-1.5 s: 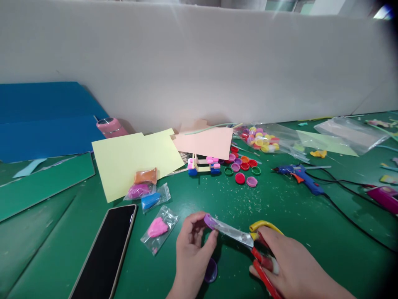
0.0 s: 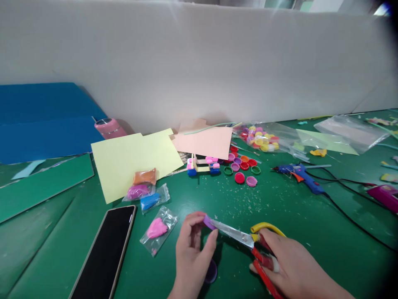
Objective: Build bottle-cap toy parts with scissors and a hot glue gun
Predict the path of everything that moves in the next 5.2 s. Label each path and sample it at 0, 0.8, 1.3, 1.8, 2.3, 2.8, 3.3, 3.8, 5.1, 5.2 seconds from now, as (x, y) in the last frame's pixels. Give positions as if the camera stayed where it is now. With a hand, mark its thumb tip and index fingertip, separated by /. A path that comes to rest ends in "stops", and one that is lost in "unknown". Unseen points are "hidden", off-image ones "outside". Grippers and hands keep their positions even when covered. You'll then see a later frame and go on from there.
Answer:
right hand: (256, 263)/(262, 256) (255, 264)/(266, 265) (257, 266)/(263, 256) (255, 263)/(265, 259) (258, 261)/(267, 256) (255, 269)/(264, 261) (257, 272)/(262, 262) (259, 271)/(265, 263) (261, 268)/(266, 257) (260, 266)/(266, 257)

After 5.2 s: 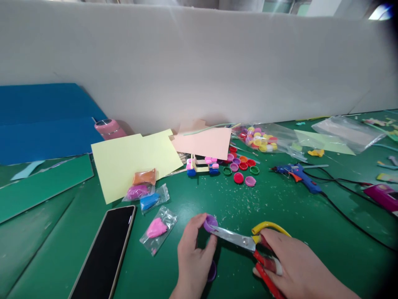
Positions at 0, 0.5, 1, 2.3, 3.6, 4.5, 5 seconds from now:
red and yellow handled scissors: (257, 246) (257, 247) (250, 243) (257, 244) (251, 249) (249, 253) (254, 243)
right hand: (259, 264)/(265, 256) (258, 270)/(265, 262) (250, 258)/(259, 254) (260, 262)/(267, 253) (253, 274)/(260, 270) (250, 275)/(258, 272) (256, 262)/(260, 253)

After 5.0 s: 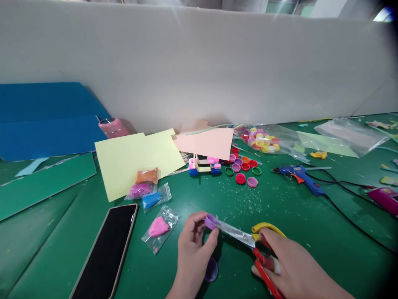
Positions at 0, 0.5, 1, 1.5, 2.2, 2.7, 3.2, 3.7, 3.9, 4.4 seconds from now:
purple bottle cap: (211, 221) (213, 222) (216, 227) (214, 222) (213, 223) (205, 222) (221, 249) (159, 225) (134, 227) (113, 236)
purple bottle cap: (211, 270) (211, 270) (211, 270) (211, 270) (211, 270) (211, 270) (211, 270) (211, 270) (209, 272) outside
red and yellow handled scissors: (256, 243) (255, 245) (256, 245) (257, 244) (259, 237) (273, 219) (254, 227) (171, 225) (148, 224) (133, 229)
left hand: (215, 229)/(209, 217) (215, 231)/(210, 217) (220, 232)/(215, 218) (218, 232)/(213, 216) (217, 230)/(211, 217) (209, 224)/(208, 210) (217, 248)/(220, 242) (169, 219)/(171, 213) (136, 217)/(139, 214) (123, 225)/(121, 226)
right hand: (258, 263)/(262, 254) (254, 262)/(263, 256) (253, 263)/(265, 260) (259, 264)/(265, 254) (257, 253)/(266, 252) (271, 228)/(276, 223) (258, 249)/(254, 234) (229, 273)/(222, 249) (208, 289)/(200, 261) outside/(143, 294)

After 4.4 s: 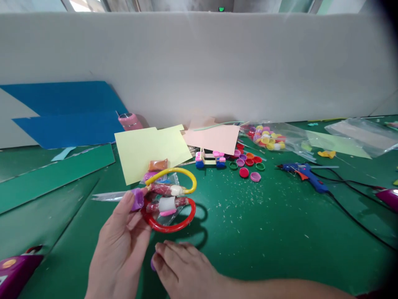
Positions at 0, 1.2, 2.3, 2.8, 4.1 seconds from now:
purple bottle cap: (137, 199) (172, 194) (154, 192) (232, 203) (220, 202)
purple bottle cap: (154, 263) (183, 230) (198, 232) (263, 216) hidden
red and yellow handled scissors: (151, 197) (181, 194) (164, 192) (236, 213) (269, 197)
left hand: (144, 194)/(143, 192) (174, 188)/(178, 186) (157, 185)/(162, 182) (238, 199)/(243, 205) (218, 199)/(224, 197)
right hand: (160, 291)/(155, 256) (215, 225)/(213, 199) (196, 237)/(196, 228) (258, 216)/(249, 211) (270, 191)/(264, 199)

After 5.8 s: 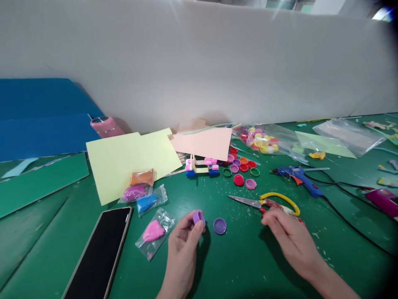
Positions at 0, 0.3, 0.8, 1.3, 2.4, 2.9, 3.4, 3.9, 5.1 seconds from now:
purple bottle cap: (198, 218) (197, 217) (199, 217) (199, 217) (207, 223) (210, 224) (220, 236) (224, 237) (208, 226)
blue hot glue gun: (297, 176) (297, 176) (297, 176) (297, 176) (306, 172) (293, 186) (234, 215) (235, 215) (272, 230)
left hand: (203, 222)/(201, 213) (201, 220)/(200, 214) (202, 220)/(201, 213) (204, 220)/(202, 213) (214, 228)/(210, 214) (214, 228)/(215, 220) (222, 239)/(228, 242) (225, 243)/(226, 233) (206, 227)/(210, 221)
right hand: (267, 219)/(263, 227) (305, 244)/(296, 235) (316, 196)/(309, 190) (298, 195)/(293, 181) (306, 180)/(308, 182) (294, 204)/(291, 199) (228, 260)/(229, 225) (225, 250)/(227, 218) (270, 250)/(278, 267)

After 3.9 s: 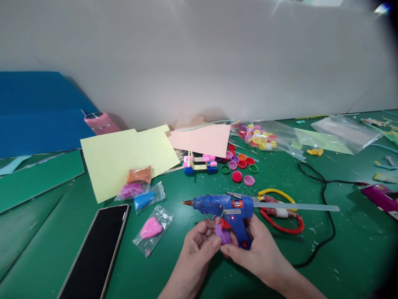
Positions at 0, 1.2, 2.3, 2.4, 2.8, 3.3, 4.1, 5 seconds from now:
purple bottle cap: (222, 233) (205, 223) (205, 223) (205, 223) (207, 224) (208, 226) stops
blue hot glue gun: (233, 211) (269, 226) (269, 226) (269, 227) (268, 226) (265, 225) (265, 221) (265, 217)
left hand: (222, 239)/(224, 229) (203, 223)/(208, 218) (204, 223)/(207, 219) (204, 224)/(208, 220) (205, 224)/(209, 220) (207, 228)/(211, 220) stops
right hand: (223, 246)/(225, 215) (267, 246)/(275, 262) (267, 249)/(269, 259) (267, 248)/(265, 255) (267, 246)/(267, 257) (265, 243)/(260, 245) (264, 240)/(256, 241) (264, 238)/(258, 242)

